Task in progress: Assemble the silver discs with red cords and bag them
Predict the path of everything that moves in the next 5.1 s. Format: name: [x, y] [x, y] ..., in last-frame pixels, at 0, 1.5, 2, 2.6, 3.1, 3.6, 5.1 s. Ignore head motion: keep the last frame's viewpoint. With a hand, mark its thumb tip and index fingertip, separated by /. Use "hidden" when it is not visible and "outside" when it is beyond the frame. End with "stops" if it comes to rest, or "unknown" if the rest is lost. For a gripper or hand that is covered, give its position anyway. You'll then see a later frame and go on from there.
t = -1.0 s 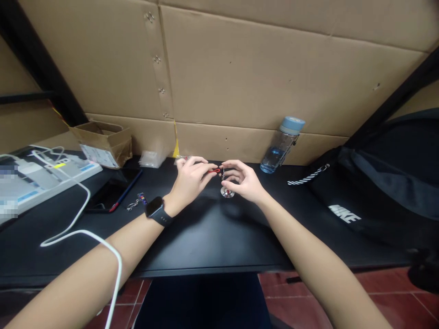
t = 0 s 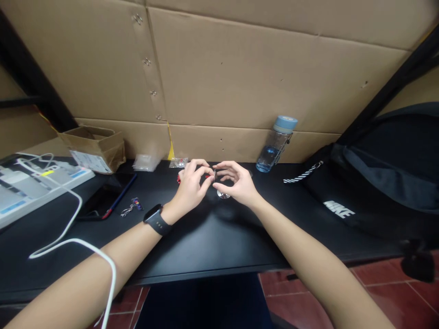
silver disc: [215, 175] [214, 174] [213, 175] [212, 177] [212, 175] [211, 175] [219, 186]
left hand: [212, 177]/[213, 176] [211, 176]/[211, 176] [211, 177]/[212, 177] [209, 179]/[211, 179] [209, 178]/[211, 177] [209, 178]/[211, 177] [216, 190]/[215, 190]
right hand: [215, 186]/[218, 167] [214, 186]/[217, 170] [214, 186]/[219, 171] [212, 186]/[217, 173] [212, 186]/[217, 173] [213, 184]/[216, 178] [219, 185]/[219, 188]

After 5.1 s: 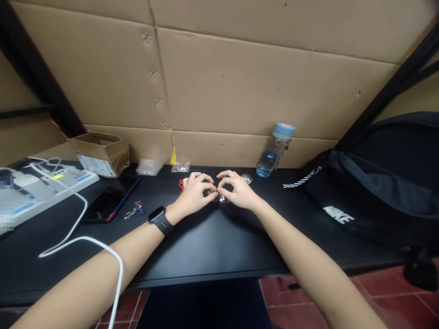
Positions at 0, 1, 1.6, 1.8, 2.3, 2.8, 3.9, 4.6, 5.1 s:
silver disc: [220, 190] [224, 195] [223, 183] [220, 179] [217, 182] [216, 192] stops
silver disc with red cord: [222, 198] [212, 198] [214, 183] [213, 180] [215, 183] [214, 192] stops
red cord: hidden hidden hidden hidden [221, 181] hidden [220, 194] stops
left hand: [217, 194]/[216, 194] [212, 194]/[211, 195] [211, 179]/[211, 180] [210, 176]/[210, 176] [212, 180]/[212, 180] [213, 190]/[211, 191] [211, 192]/[210, 192] [150, 161]/[144, 155] [148, 167]/[146, 161]
right hand: [220, 190]/[220, 192] [228, 192]/[227, 194] [226, 182]/[226, 185] [222, 179]/[222, 180] [218, 182]/[219, 184] [218, 193]/[219, 195] [215, 203]/[212, 188] stops

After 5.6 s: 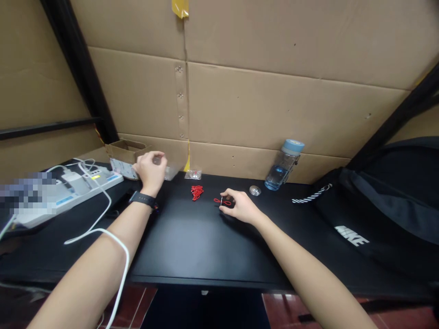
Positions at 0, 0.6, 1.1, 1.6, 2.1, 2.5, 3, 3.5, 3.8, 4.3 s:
silver disc: [222, 200] [248, 187] [247, 190] [248, 191] [242, 202] [241, 203] [239, 203] [233, 205] [229, 205] [227, 209]
silver disc with red cord: [221, 200] [248, 188] [247, 191] [248, 192] [242, 203] [241, 204] [239, 204] [233, 206] [229, 206] [227, 210]
red cord: [226, 203] [244, 188] [248, 191] [249, 191] [243, 202] [241, 204] [239, 203] [236, 205] [231, 205] [230, 213]
small clear plastic bag: [192, 179] [223, 191] [214, 185] [225, 195] [226, 196] [226, 197] [225, 197] [225, 198] [224, 199] [223, 204]
right hand: [222, 208]/[221, 198] [245, 191]/[243, 183] [243, 196]/[239, 186] [245, 197]/[241, 191] [243, 209]/[239, 204] [241, 209]/[240, 207] [236, 211]/[236, 209] [240, 211]/[235, 208] [235, 210]/[233, 209] [234, 216]/[233, 217]

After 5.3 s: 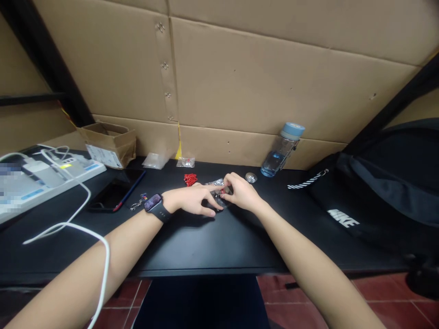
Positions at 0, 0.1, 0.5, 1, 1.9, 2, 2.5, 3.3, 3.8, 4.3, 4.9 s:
small clear plastic bag: [218, 193] [218, 192] [218, 191] [220, 189] [220, 187] [219, 186] [221, 189] [222, 191] [220, 180] [202, 164] [204, 163]
left hand: [214, 216]/[223, 211] [213, 217]/[223, 211] [212, 215]/[222, 209] [209, 196]/[219, 186] [214, 187]/[208, 194] [214, 188]/[208, 192] [220, 194]/[219, 189] [216, 190]/[215, 191] [215, 197]/[218, 195] [220, 213]/[229, 200] [218, 215]/[228, 201]
right hand: [223, 195]/[227, 188] [220, 192]/[226, 186] [222, 191]/[226, 184] [232, 183]/[226, 178] unknown

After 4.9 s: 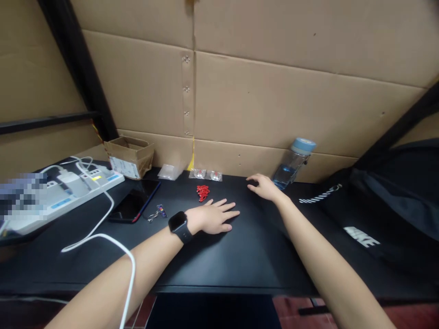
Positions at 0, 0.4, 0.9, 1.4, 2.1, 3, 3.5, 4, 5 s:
silver disc: [261, 191] [261, 191] [261, 190] [261, 190] [243, 197] [235, 192] [235, 193] [231, 191] [229, 193]
red cord: hidden hidden hidden hidden [206, 194] [231, 190] [231, 193] [228, 191] [228, 190]
left hand: [232, 229]/[241, 215] [232, 215]/[239, 208] [203, 193]/[202, 192] [204, 193]/[204, 196] [212, 190]/[211, 193] [232, 194]/[231, 194] [232, 192]/[231, 195] [229, 191]/[228, 192] [227, 191]/[228, 191]
right hand: [249, 186]/[246, 181] [262, 193]/[259, 187] [262, 193]/[260, 187] [264, 193]/[260, 188] [246, 205]/[238, 194] [238, 201]/[233, 185] [237, 201]/[233, 186] [233, 200]/[233, 181] [234, 190]/[234, 190]

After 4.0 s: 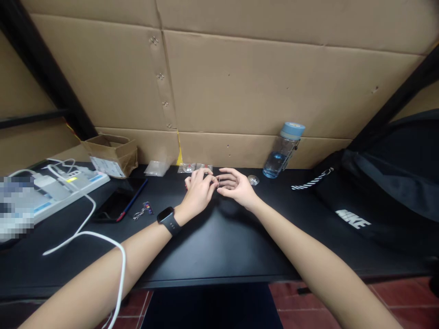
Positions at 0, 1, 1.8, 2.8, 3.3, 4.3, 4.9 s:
silver disc: [218, 183] [217, 185] [218, 183] [220, 188] [227, 190] [233, 185] [233, 185]
red cord: [217, 183] [217, 182] [219, 179] [224, 185] [228, 184] [235, 182] [235, 182]
left hand: [216, 183]/[216, 184] [214, 183]/[215, 182] [216, 181]/[216, 181] [222, 189]/[221, 183] [223, 200]/[232, 192] [198, 191]/[190, 192] [200, 197]/[197, 199]
right hand: [219, 191]/[220, 172] [218, 181]/[221, 181] [218, 183]/[219, 186] [225, 185]/[225, 187] [228, 183]/[228, 186] [251, 182]/[249, 173] [252, 184]/[250, 172]

